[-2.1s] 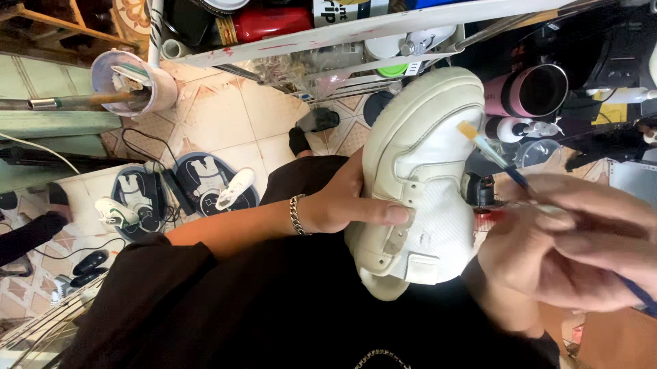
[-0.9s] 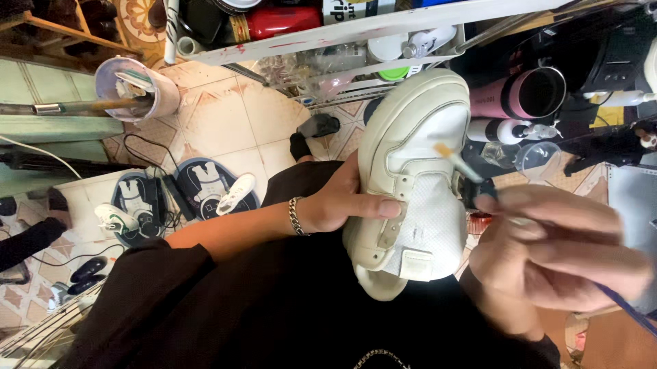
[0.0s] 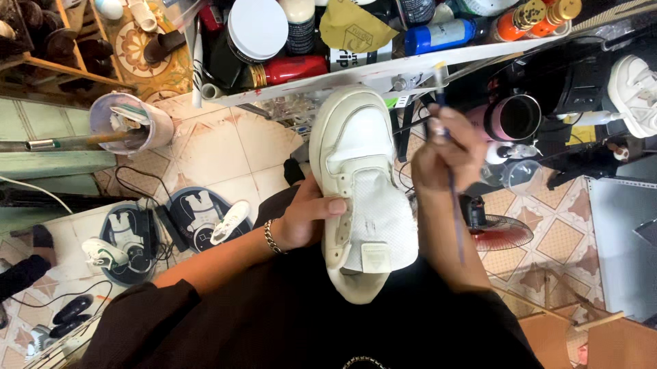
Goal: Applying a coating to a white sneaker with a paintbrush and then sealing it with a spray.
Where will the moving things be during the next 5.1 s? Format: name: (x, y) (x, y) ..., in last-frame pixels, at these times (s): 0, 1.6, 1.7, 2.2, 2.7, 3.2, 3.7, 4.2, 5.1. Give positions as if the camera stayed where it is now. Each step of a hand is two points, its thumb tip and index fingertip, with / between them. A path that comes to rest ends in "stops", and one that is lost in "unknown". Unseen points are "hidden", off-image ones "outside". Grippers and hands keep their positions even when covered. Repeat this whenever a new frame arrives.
white sneaker with tongue pulled out: (361, 195) (394, 200) (394, 200) (394, 201) (394, 201) (397, 199) (402, 200) (397, 201) (397, 201)
blue-handled paintbrush: (450, 164) (528, 245) (533, 240) (534, 240) (531, 235) (549, 217) (563, 210) (553, 214) (541, 222)
left hand: (348, 209)/(354, 167) (368, 224)/(383, 175) (368, 223)/(385, 175) (368, 224)/(385, 178) (370, 222)/(384, 174) (379, 213)/(391, 175) (391, 216)/(404, 186) (387, 212)/(400, 182) (387, 209)/(399, 181)
right hand: (435, 122)/(433, 137) (498, 221)/(536, 246) (505, 210)/(543, 240) (502, 212)/(535, 239) (500, 206)/(533, 233) (524, 188)/(552, 215) (537, 172)/(562, 205) (518, 172)/(545, 206) (506, 185)/(527, 214)

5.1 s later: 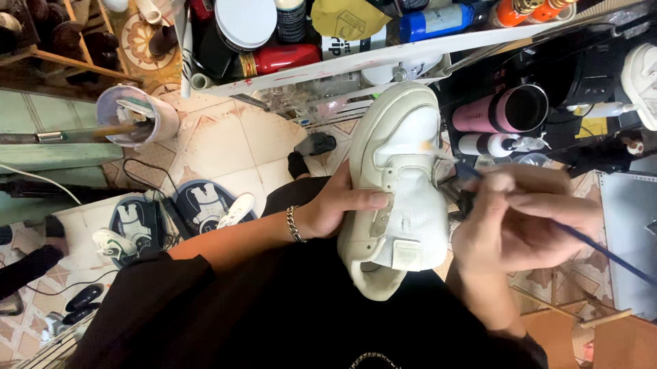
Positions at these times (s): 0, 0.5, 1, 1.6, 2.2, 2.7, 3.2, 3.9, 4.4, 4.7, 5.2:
white sneaker with tongue pulled out: (394, 192) (398, 191) (418, 197) (445, 191) (571, 201) (598, 194) (602, 193) (599, 180) outside (645, 164) (567, 168)
blue-handled paintbrush: (539, 213) (562, 225) (602, 259) (573, 219) outside outside outside outside (651, 168) (627, 98) (598, 174)
left hand: (383, 200)/(397, 172) (378, 190)/(405, 162) (398, 188)/(424, 171) (449, 172)/(466, 171) (575, 202)/(575, 188) (604, 200)/(601, 177) (609, 199)/(604, 178) (616, 179)/(606, 157) (653, 153)/outside (640, 152)/outside (562, 169)/(563, 153)
right hand: (504, 174)/(525, 205) (514, 180)/(536, 207) (540, 201)/(557, 229) (549, 199)/(547, 206) outside outside outside outside outside (623, 122)/(618, 105) (613, 102)/(618, 97)

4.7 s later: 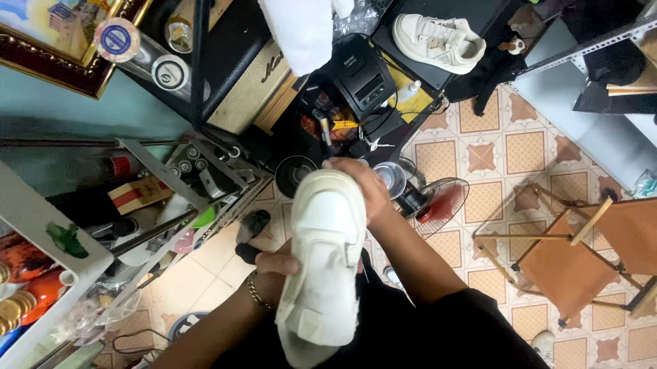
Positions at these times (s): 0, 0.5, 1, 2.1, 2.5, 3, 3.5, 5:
white sneaker with tongue pulled out: (323, 266) (309, 268) (309, 285) (257, 351) outside outside outside outside
blue-handled paintbrush: (334, 159) (345, 247) (266, 186) (199, 266) (178, 294) (150, 333) (169, 329) (170, 366)
small translucent spray bottle: (408, 92) (411, 92) hidden (371, 223) outside outside outside outside
left hand: (296, 275)/(356, 249) (286, 289)/(313, 241) (283, 307)/(315, 256) (243, 337)/(273, 298) outside/(234, 323) outside outside outside
right hand: (343, 183)/(334, 165) (408, 86)/(413, 76) (408, 101)/(404, 102) (378, 211)/(385, 187) (375, 350)/(359, 314) outside/(361, 349) outside outside

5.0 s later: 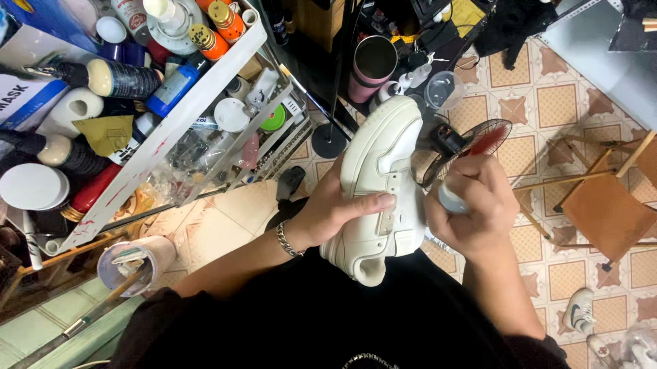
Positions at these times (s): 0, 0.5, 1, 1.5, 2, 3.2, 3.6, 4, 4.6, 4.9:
white sneaker with tongue pulled out: (376, 190) (380, 190) (372, 188) (366, 172) (365, 162) (394, 139) (487, 60) (490, 35) outside outside
blue-handled paintbrush: (326, 116) (331, 113) (331, 101) hidden hidden (347, 63) outside (399, 17) (336, 73) (325, 60)
small translucent spray bottle: (455, 196) (461, 200) (476, 200) (516, 151) (478, 94) (461, 40) stops
left hand: (391, 203)/(383, 153) (391, 200)/(390, 160) (359, 192)/(378, 160) (349, 165)/(373, 142) (348, 143)/(363, 131) (399, 126)/(397, 113) (518, 31)/(493, 20) (442, 26)/outside (370, 87)/(377, 76) (361, 76)/(367, 59)
right hand: (447, 180)/(445, 186) (446, 185)/(449, 193) (453, 189)/(480, 191) (505, 142)/(554, 121) (474, 94)/(498, 81) (478, 40)/(503, 30) (481, 69)/(468, 53) (474, 35)/(469, 32) outside outside

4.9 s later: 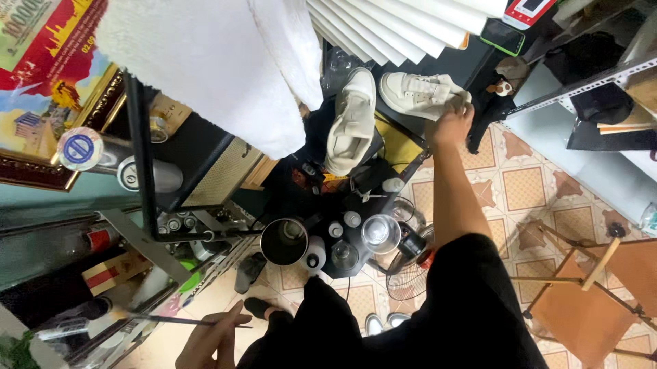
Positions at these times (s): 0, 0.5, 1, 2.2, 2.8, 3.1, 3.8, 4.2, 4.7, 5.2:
blue-handled paintbrush: (183, 321) (199, 331) (226, 346) outside outside outside outside outside outside outside
white sneaker with orange side tag: (423, 95) (470, 153) (386, 351) outside outside outside outside outside outside outside
left hand: (233, 321)/(241, 301) (244, 334)/(258, 322) outside outside outside outside outside outside outside outside
right hand: (433, 121)/(447, 103) (474, 206)/(475, 210) outside outside outside outside outside outside outside outside

